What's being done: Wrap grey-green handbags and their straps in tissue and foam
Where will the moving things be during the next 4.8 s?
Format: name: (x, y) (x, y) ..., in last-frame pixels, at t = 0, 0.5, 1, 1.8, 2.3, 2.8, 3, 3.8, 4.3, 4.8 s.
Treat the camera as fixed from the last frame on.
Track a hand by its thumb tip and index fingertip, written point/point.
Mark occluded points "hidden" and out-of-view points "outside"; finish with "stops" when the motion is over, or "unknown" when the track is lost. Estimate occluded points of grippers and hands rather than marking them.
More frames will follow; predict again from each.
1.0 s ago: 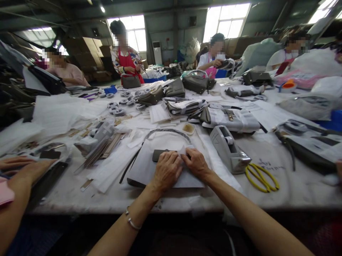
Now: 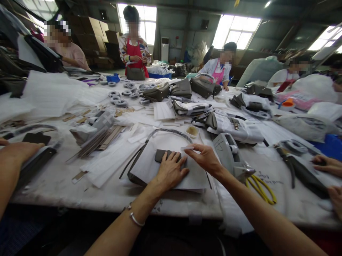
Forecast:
left hand: (188, 169)/(187, 156) (185, 169)/(187, 160) (180, 168)/(189, 166) (179, 175)/(191, 174) (182, 177)/(191, 179) (190, 185)/(190, 184) (191, 187)/(189, 187) (182, 192)/(189, 189) (181, 189)/(189, 190) (183, 192)/(188, 194)
right hand: (185, 149)/(184, 149) (185, 171)/(182, 170) (187, 153)/(182, 151) (190, 157)/(182, 154) (189, 158)/(181, 157) (192, 174)/(185, 171) (194, 180)/(189, 177) (198, 190)/(191, 188) (196, 194)/(191, 192) (198, 195)/(193, 197)

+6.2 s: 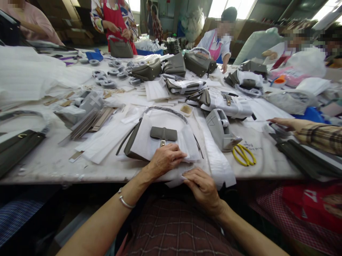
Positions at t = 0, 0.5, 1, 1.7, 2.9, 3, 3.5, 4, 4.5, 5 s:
left hand: (183, 159)/(186, 156) (183, 165)/(186, 159) (179, 160)/(185, 160) (177, 153)/(181, 155) (185, 156)/(187, 151) (187, 158)/(187, 150) (188, 161)/(186, 154) (188, 160)/(187, 151) (187, 158)/(187, 146) (185, 158)/(185, 147)
right hand: (186, 178)/(182, 180) (183, 167)/(182, 172) (182, 145)/(182, 146) (188, 156)/(182, 150) (181, 138)/(183, 140) (180, 137)/(182, 139) (179, 135)/(180, 136) (190, 131)/(189, 127) (239, 133)/(237, 138) (241, 130)/(240, 134)

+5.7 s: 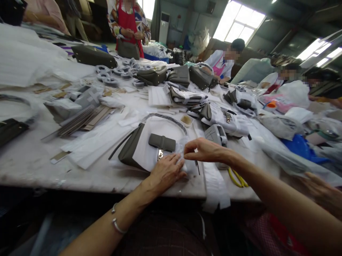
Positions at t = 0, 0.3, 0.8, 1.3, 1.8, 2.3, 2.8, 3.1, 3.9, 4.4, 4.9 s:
grey-green handbag in white tissue: (157, 149) (158, 151) (160, 151) (158, 150) (159, 149) (161, 147) (167, 150) (168, 149) (166, 148) (167, 149) (165, 152)
piece of clear tape: (183, 155) (177, 151) (178, 139) (177, 144) hidden hidden hidden hidden hidden hidden hidden
left hand: (185, 174)/(184, 161) (186, 176)/(184, 161) (186, 177)/(184, 161) (186, 176)/(185, 162) (171, 155)/(169, 154) (151, 139)/(150, 136) (148, 173)/(154, 158) (140, 168)/(150, 163) (142, 170)/(148, 162) (142, 177)/(148, 168) (140, 177)/(148, 168)
right hand: (187, 157)/(187, 160) (179, 151)/(178, 145) (179, 138)/(177, 134) (174, 136)/(171, 137) (169, 156)/(160, 155) (166, 160)/(164, 152) (156, 174)/(151, 155) (158, 170)/(150, 158) (149, 182)/(146, 164) (151, 174)/(146, 166) (166, 153)/(164, 153)

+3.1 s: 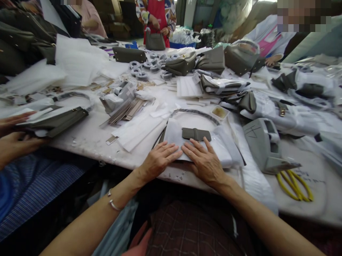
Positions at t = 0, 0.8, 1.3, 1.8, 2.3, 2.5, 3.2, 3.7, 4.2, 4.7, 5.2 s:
folded white foam pad: hidden hidden hidden hidden hidden hidden (189, 82) (189, 82) (191, 86) (192, 84) (195, 142)
left hand: (173, 157)/(182, 154) (175, 159)/(180, 152) (175, 165)/(181, 158) (174, 165)/(181, 158) (175, 165)/(181, 158) (175, 164)/(181, 157) (176, 91)/(175, 94) (185, 90)/(184, 91) (195, 100)/(196, 102) (192, 79)/(197, 80) (209, 132)/(206, 133)
right hand: (189, 161)/(182, 148) (181, 171)/(178, 154) (184, 164)/(180, 156) (198, 145)/(195, 145) (197, 147)/(199, 151) (196, 146)/(193, 142) (174, 152)/(172, 149) unknown

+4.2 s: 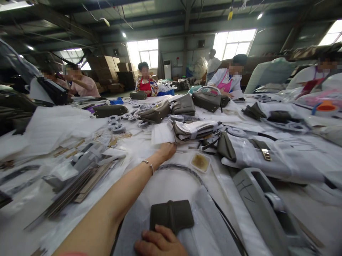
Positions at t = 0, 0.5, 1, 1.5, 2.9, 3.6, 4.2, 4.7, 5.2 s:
folded white foam pad: (164, 135) (149, 150) (164, 250) (164, 244) (176, 251) (184, 246) outside outside outside
left hand: (172, 149)/(174, 149) (149, 143)/(158, 140) (183, 220)/(184, 213) (173, 223)/(180, 217) (189, 230)/(197, 224) (189, 227)/(197, 213) (188, 229)/(193, 225) (105, 232)/(116, 223) (111, 177)/(114, 177)

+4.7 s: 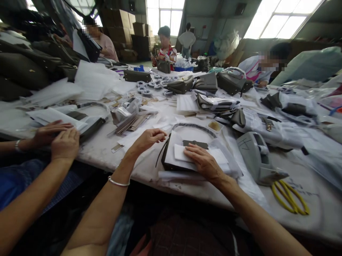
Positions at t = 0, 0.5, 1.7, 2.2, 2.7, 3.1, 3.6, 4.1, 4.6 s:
left hand: (165, 135)/(167, 136) (158, 117)/(157, 119) (175, 170)/(182, 162) (178, 172)/(182, 162) (179, 173)/(181, 163) (176, 169)/(181, 160) (175, 165)/(182, 157) (179, 159)/(183, 154) (178, 159)/(184, 153)
right hand: (193, 156)/(183, 152) (184, 177)/(180, 154) (184, 168)/(179, 156) (178, 155)/(174, 146) (158, 148)/(157, 148) (257, 229)/(270, 239) (183, 169)/(181, 155) (183, 160)/(182, 152) (185, 158)/(179, 147)

